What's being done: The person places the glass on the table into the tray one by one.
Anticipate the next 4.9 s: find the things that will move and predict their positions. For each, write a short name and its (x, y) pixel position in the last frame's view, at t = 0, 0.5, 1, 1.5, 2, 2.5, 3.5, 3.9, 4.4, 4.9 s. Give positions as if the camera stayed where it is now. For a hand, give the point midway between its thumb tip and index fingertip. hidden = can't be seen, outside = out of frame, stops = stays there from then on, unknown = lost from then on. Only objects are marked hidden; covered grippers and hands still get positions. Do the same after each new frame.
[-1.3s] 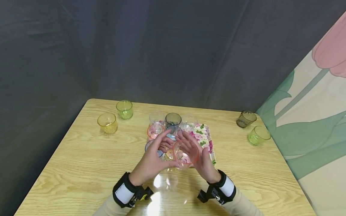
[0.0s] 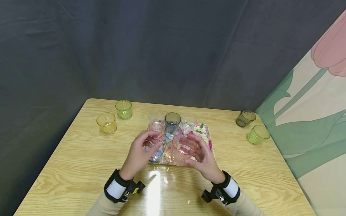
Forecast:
pink glass: (184, 149) (198, 141) (203, 138) (199, 138) (193, 138) (190, 137) stops
left hand: (163, 138) (140, 138) (149, 146) stops
right hand: (191, 148) (204, 140) (208, 137) (204, 138) (198, 138) (196, 137) (198, 138) (214, 144) (219, 161) (217, 163)

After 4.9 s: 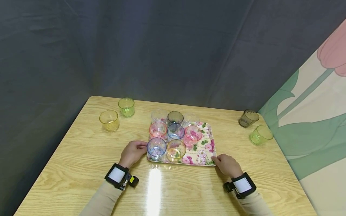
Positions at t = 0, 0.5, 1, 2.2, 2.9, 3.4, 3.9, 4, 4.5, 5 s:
yellow glass: (110, 121) (110, 121) (110, 121) (111, 120) (114, 120) (125, 119) (152, 128) (157, 131) (181, 140) (190, 144)
left hand: (152, 146) (148, 138) (123, 107) (116, 117) (121, 118) (131, 117) (158, 128) (164, 131) (186, 140) (190, 139)
right hand: (220, 162) (220, 162) (220, 162) (220, 163) (220, 162) (224, 159) (228, 139) (225, 136) (211, 129) (206, 131)

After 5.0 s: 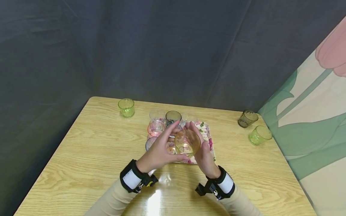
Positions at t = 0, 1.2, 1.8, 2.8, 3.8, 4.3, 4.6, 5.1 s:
yellow glass: (187, 143) (193, 145) (204, 147) (199, 150) (193, 150) stops
left hand: (187, 138) (156, 125) (145, 138) (151, 143) stops
right hand: (202, 130) (200, 143) (208, 146) (203, 151) (196, 152) (196, 152) (197, 152) (213, 148)

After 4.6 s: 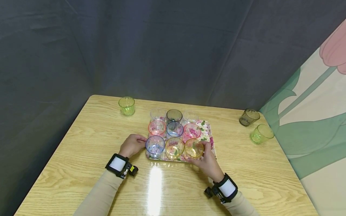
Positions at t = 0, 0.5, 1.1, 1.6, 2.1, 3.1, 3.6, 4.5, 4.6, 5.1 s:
green glass: (127, 106) (127, 106) (127, 106) (127, 106) (127, 106) (126, 106) (127, 107) (127, 107) (129, 107) (146, 110)
left hand: (151, 143) (151, 143) (152, 143) (148, 135) (127, 100) (130, 103) (131, 103) (132, 104) (133, 104) (148, 109)
right hand: (198, 151) (214, 147) (220, 161) (220, 161) (220, 161) (219, 161) (220, 161) (220, 158) (222, 155) (228, 124)

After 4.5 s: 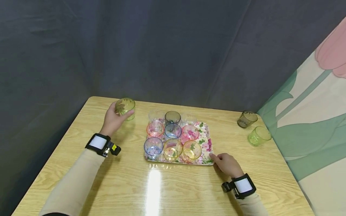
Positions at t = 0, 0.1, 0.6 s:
green glass: (125, 109) (127, 109) (144, 111)
left hand: (130, 106) (131, 106) (146, 111)
right hand: (218, 160) (220, 156) (226, 126)

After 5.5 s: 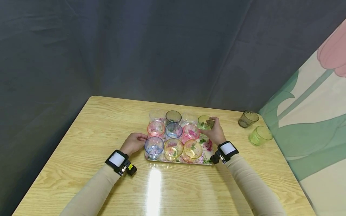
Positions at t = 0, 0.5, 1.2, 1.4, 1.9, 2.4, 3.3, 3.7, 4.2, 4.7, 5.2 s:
green glass: (260, 136) (260, 136) (260, 136) (260, 136) (260, 136) (260, 136) (260, 136) (260, 136) (259, 136) (259, 131) (254, 128)
right hand: (208, 124) (208, 123) (208, 122) (209, 122) (231, 116) (287, 109) (275, 127) (271, 130) (265, 132) (267, 128) (260, 125)

